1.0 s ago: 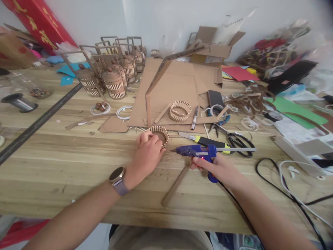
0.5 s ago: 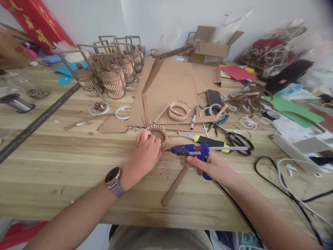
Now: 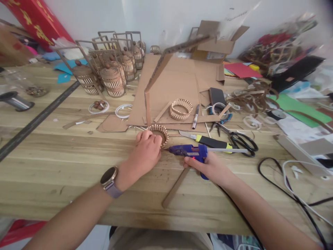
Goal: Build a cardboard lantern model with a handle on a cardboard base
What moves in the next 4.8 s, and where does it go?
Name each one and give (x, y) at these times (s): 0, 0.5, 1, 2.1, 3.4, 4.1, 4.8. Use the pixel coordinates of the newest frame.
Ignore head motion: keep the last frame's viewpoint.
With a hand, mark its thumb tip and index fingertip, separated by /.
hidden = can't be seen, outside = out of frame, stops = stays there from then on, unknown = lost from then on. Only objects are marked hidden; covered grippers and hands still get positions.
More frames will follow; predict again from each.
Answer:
right hand: (183, 158)/(185, 166) (182, 159)/(181, 163) (181, 160)/(177, 157) (180, 159)/(180, 162) stops

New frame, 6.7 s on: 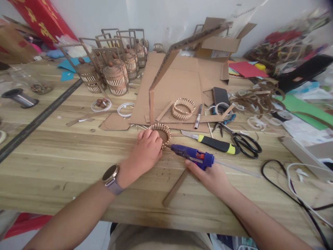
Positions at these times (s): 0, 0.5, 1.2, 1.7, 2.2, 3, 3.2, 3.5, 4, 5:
blue hot glue gun: (196, 156) (217, 147) (221, 156) stops
round striped cardboard base with long bent handle: (160, 135) (160, 134) (158, 134) (158, 134) (159, 135) (158, 134) (158, 133) (158, 134) (157, 133) (161, 142)
short straight cardboard strip: (176, 187) (176, 187) (176, 187) (176, 186) (176, 145) (167, 138) (167, 137) (167, 137) (168, 136) (163, 149)
left hand: (160, 147)/(158, 148) (159, 148)/(158, 147) (157, 147)/(156, 150) (157, 146)/(157, 148) (157, 147)/(160, 146) (164, 149)/(161, 146) (166, 149)/(161, 146) (166, 147)/(162, 145) (165, 147)/(162, 146) (160, 158)/(159, 158)
right hand: (186, 159)/(182, 161) (200, 151)/(200, 153) (226, 168)/(223, 164) (183, 177)/(182, 181) (175, 147)/(175, 149) (168, 142)/(168, 143) (168, 141)/(168, 144) (168, 141)/(169, 144) (168, 143)/(168, 144) (163, 157)/(163, 157)

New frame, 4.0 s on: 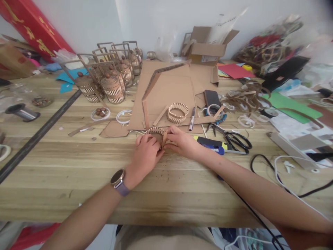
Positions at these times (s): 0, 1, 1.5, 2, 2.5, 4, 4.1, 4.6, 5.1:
round striped cardboard base with long bent handle: (155, 137) (159, 145) (159, 145) (159, 145) (159, 146) (159, 150) stops
short straight cardboard strip: (164, 140) (160, 153) (159, 154) (160, 155) (160, 154) (164, 160) stops
left hand: (163, 150)/(160, 149) (159, 161)/(158, 161) (158, 161)/(158, 158) (158, 157)/(156, 160) (157, 158)/(157, 160) (158, 164)/(160, 163) (158, 164)/(160, 163) stops
right hand: (165, 146)/(165, 147) (161, 160)/(161, 160) (161, 160)/(161, 159) (162, 160)/(161, 159) (162, 160)/(162, 160) (166, 165)/(163, 163) stops

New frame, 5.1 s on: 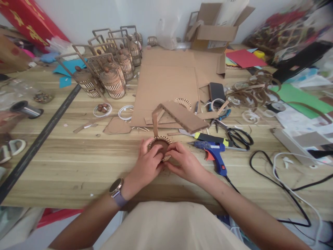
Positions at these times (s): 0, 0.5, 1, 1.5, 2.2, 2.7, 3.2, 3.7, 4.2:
right hand: (166, 162)/(164, 160) (167, 161)/(165, 160) (166, 161)/(165, 160) (167, 161)/(166, 161) (166, 161)/(165, 161) (166, 161)/(161, 156) (165, 161)/(161, 157) (168, 162)/(163, 160) (173, 161)/(172, 162)

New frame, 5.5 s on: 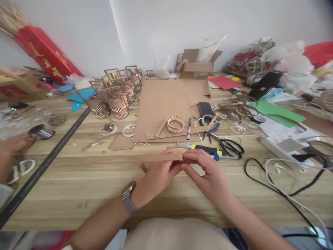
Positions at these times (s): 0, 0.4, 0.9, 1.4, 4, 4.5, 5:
round striped cardboard base with long bent handle: (159, 161) (161, 175) (160, 178) (159, 177) (150, 175) stops
left hand: (184, 161)/(185, 164) (167, 188)/(172, 186) (121, 165)/(122, 185) (137, 161)/(139, 178) (150, 165)/(152, 172) (146, 168)/(145, 175) (146, 168)/(143, 176)

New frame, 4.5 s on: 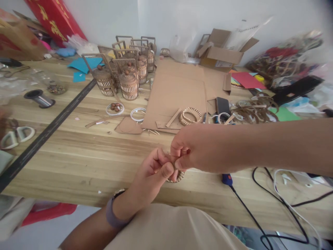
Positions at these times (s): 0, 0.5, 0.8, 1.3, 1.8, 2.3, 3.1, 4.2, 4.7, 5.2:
round striped cardboard base with long bent handle: (174, 172) (175, 173) (176, 173) (175, 172) (182, 175) (193, 182) (186, 183) (190, 188) (188, 187) (171, 172)
short straight cardboard strip: hidden hidden hidden (192, 169) (199, 167) (201, 169) hidden hidden (203, 181) hidden
left hand: (173, 164)/(165, 170) (175, 165)/(163, 171) (169, 160)/(164, 163) (163, 155)/(160, 162) (146, 155)/(151, 154) (199, 177)/(206, 169) (200, 169)/(195, 174) (206, 184)/(195, 185) (207, 184)/(215, 187) (195, 183)/(200, 181)

